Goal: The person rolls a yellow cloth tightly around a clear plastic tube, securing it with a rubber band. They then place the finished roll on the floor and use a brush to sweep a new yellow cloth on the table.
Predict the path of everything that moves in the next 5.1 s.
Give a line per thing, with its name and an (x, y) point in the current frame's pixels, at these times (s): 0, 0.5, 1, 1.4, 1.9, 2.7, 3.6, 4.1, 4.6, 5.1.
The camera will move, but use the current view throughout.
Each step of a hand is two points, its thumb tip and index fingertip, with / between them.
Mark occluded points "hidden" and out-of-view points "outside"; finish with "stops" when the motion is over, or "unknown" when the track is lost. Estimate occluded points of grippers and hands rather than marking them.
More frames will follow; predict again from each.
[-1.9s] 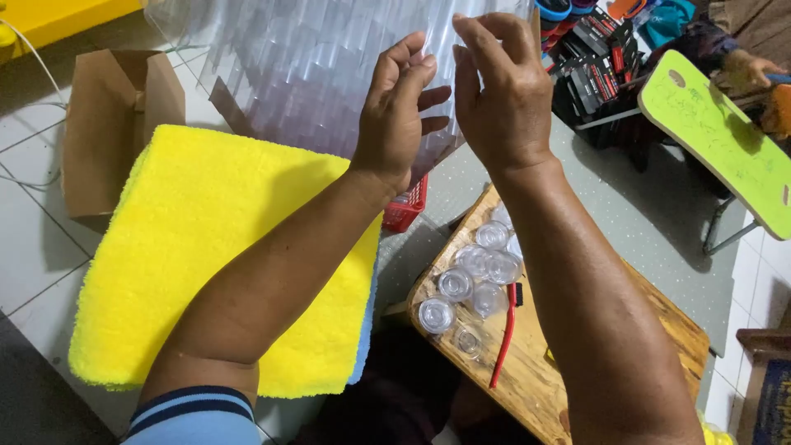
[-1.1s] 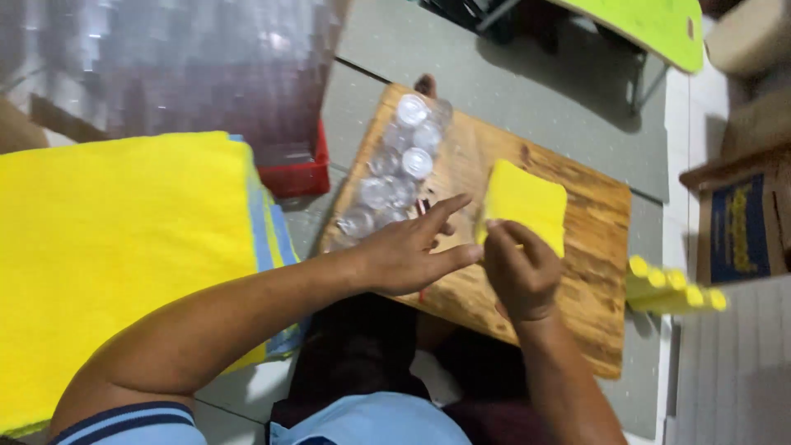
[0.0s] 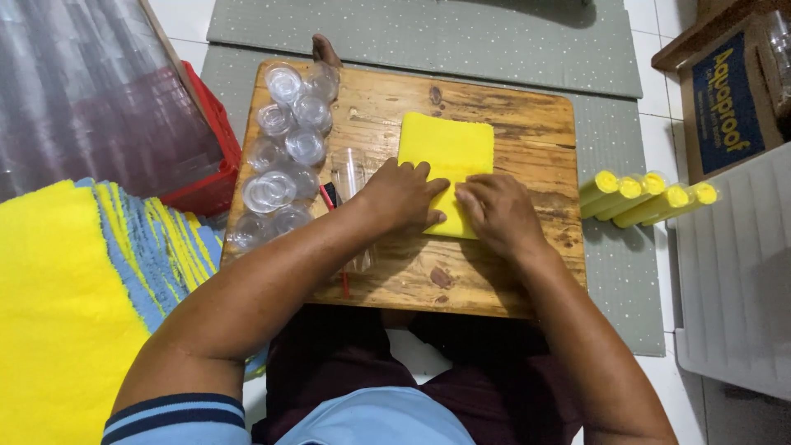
folded yellow cloth: (445, 174) (448, 178) (444, 203) (448, 203) (448, 200) (451, 193) (450, 187) (447, 179) (440, 182) (455, 221)
left hand: (443, 216)/(442, 186) (430, 192)/(443, 169) (413, 189)/(418, 175) (407, 236)/(416, 206) (408, 223)/(413, 214) (419, 194)/(428, 181) (428, 208)/(422, 193) (441, 172)/(426, 168) (436, 185)/(427, 156) (448, 235)/(454, 208)
right hand: (459, 194)/(462, 190) (464, 150)/(470, 137) (478, 214)/(470, 206) (463, 244)/(462, 212) (457, 245)/(461, 214) (473, 199)/(473, 191) (453, 215)/(454, 189) (458, 179)/(461, 177) (454, 179)/(450, 161) (450, 249)/(464, 198)

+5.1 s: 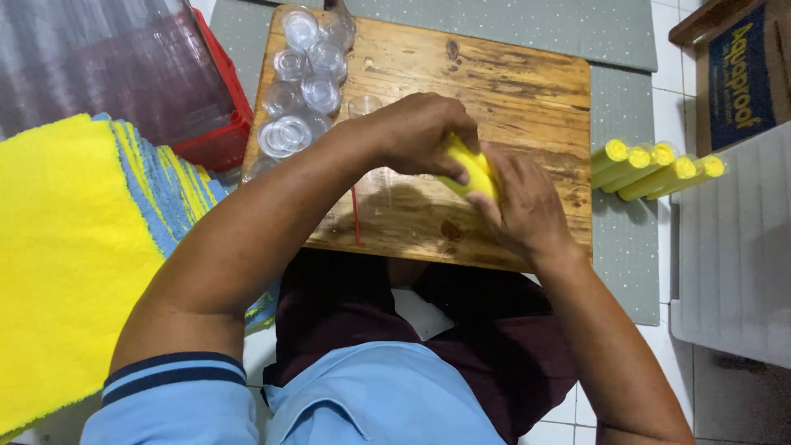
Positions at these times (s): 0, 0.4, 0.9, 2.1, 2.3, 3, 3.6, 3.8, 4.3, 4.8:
clear plastic tube: (370, 166) (370, 166) (398, 155) (414, 76) (428, 74) (464, 76) (477, 81) (479, 84) (465, 88) (450, 80)
folded yellow cloth: (470, 169) (457, 229) (480, 231) (473, 203) (472, 201) (478, 205) (479, 204) (480, 207) (471, 211) (466, 211)
left hand: (463, 181)/(470, 156) (456, 182)/(452, 154) (415, 194)/(396, 126) (457, 126)/(429, 92) (458, 132)/(430, 94) (487, 194)/(427, 105) (488, 186)/(437, 99) (487, 189)/(439, 100) (461, 151)/(442, 87) (463, 153)/(442, 91)
right hand: (464, 197)/(481, 147) (445, 231)/(453, 196) (478, 224)/(486, 189) (460, 205)/(495, 176) (460, 208)/(488, 177) (482, 208)/(510, 175) (480, 205)/(517, 173) (474, 206)/(500, 182) (463, 216)/(486, 189) (458, 210)/(483, 177)

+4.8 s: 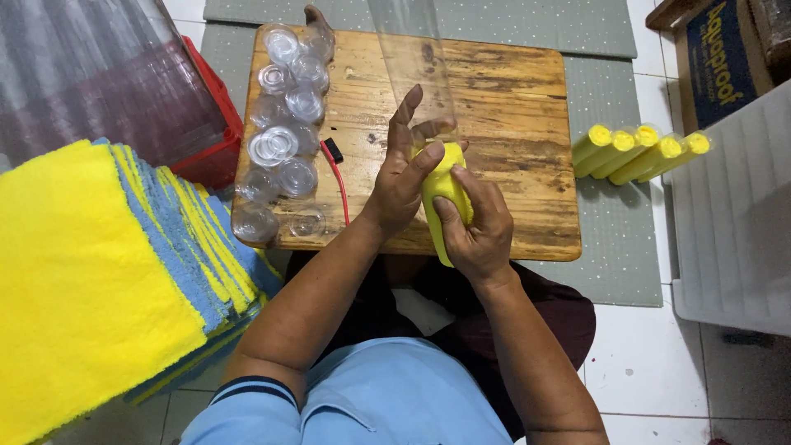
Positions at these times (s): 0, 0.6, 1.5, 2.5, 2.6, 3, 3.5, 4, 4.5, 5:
clear plastic tube: (418, 77) (417, 75) (439, 95) (441, 82) (442, 82) (447, 90) (449, 86) (452, 85) stops
left hand: (436, 144)/(414, 88) (427, 136)/(414, 86) (452, 131)/(449, 111) (460, 114)/(451, 96) (465, 116)/(453, 98) (450, 117)/(453, 107) (459, 111)/(450, 81) (460, 114)/(454, 85) (460, 116)/(463, 90) (455, 118)/(462, 90)
right hand: (439, 200)/(458, 166) (441, 203)/(456, 182) (456, 201)/(440, 188) (425, 222)/(469, 155) (428, 220)/(471, 157) (430, 213)/(475, 151) (424, 216)/(452, 160) (424, 215)/(437, 178) (431, 218)/(434, 196) (444, 218)/(436, 185)

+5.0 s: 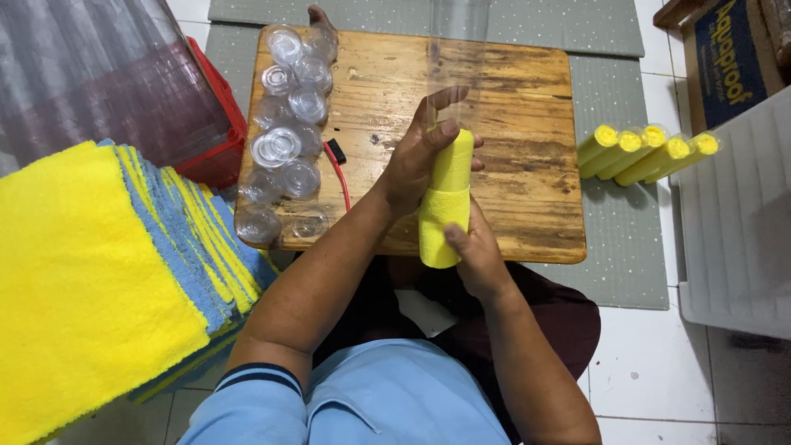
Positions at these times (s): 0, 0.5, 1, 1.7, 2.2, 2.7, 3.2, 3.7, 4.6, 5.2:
clear plastic tube: (457, 91) (462, 98) (454, 95) (451, 92) (459, 87) (461, 99) (451, 115) (454, 104) (468, 86) (455, 87)
folded yellow cloth: (446, 198) (444, 203) (446, 199) (446, 192) (451, 184) (457, 189) (455, 188) (446, 196) (473, 160) (467, 158)
left hand: (457, 120)/(464, 91) (453, 123)/(473, 95) (450, 121)/(465, 89) (454, 125)/(462, 93) (457, 108)/(459, 88) (477, 126)/(462, 90) (467, 137)/(448, 109) (436, 110)/(464, 101) (457, 97)/(472, 91) (454, 98)/(465, 96)
right hand: (446, 220)/(438, 187) (466, 203)/(438, 188) (478, 216)/(462, 189) (445, 218)/(455, 179) (435, 225)/(472, 169) (426, 223)/(474, 161) (438, 213)/(485, 164) (446, 214)/(435, 188) (473, 173)/(486, 163) (468, 175)/(485, 160)

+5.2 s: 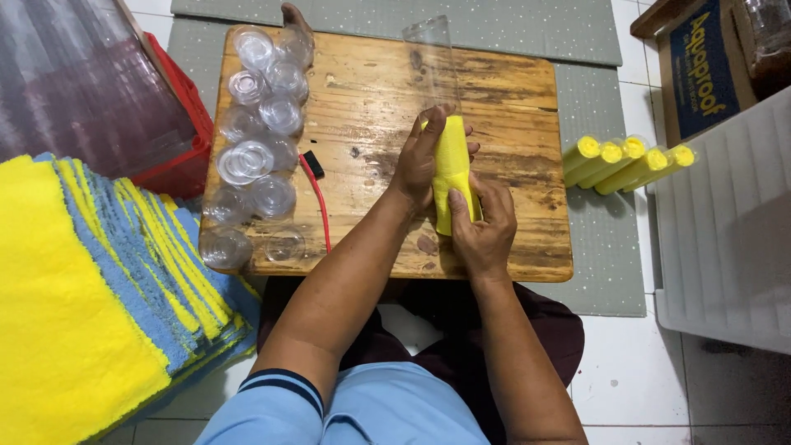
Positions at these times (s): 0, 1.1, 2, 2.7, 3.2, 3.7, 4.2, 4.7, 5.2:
folded yellow cloth: (452, 174) (447, 166) (451, 167) (457, 168) (454, 163) (455, 164) (457, 168) (445, 156) (449, 161)
left hand: (439, 110)/(449, 108) (427, 106)/(447, 109) (435, 113)/(453, 120) (457, 118)/(452, 118) (440, 116)/(442, 108) (447, 116)/(447, 114) (456, 126)/(459, 118) (432, 109)/(460, 117) (448, 119)/(445, 121)
right hand: (454, 192)/(471, 176) (446, 196)/(466, 166) (454, 192)/(472, 162) (458, 189)/(473, 170) (449, 193)/(474, 169) (450, 193)/(466, 173) (481, 191)/(481, 175) (431, 201)/(463, 165) (456, 193)/(472, 166)

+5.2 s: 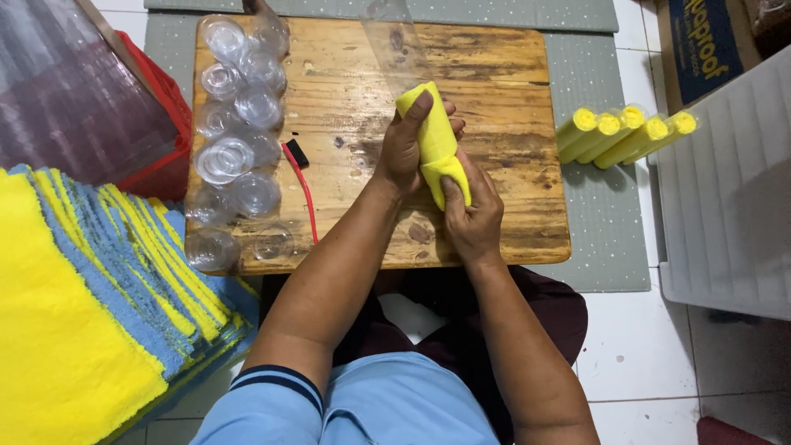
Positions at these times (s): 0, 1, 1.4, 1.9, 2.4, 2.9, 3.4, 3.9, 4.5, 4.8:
clear plastic tube: (414, 79) (409, 76) (415, 76) (417, 78) (416, 80) (427, 82) (428, 76) (421, 83) (436, 91) (428, 86)
left hand: (433, 102)/(431, 104) (427, 99)/(426, 99) (427, 98)/(423, 98) (440, 104)/(430, 102) (438, 94)/(433, 100) (435, 99)/(439, 98) (440, 106)/(436, 102) (447, 101)/(436, 101) (463, 120)/(449, 109) (443, 111)/(441, 104)
right hand: (446, 180)/(460, 150) (427, 187)/(459, 142) (435, 184)/(472, 140) (437, 194)/(471, 139) (432, 193)/(471, 137) (436, 194)/(483, 136) (429, 189)/(481, 138) (425, 194)/(473, 133) (437, 195)/(493, 133) (424, 191)/(491, 136)

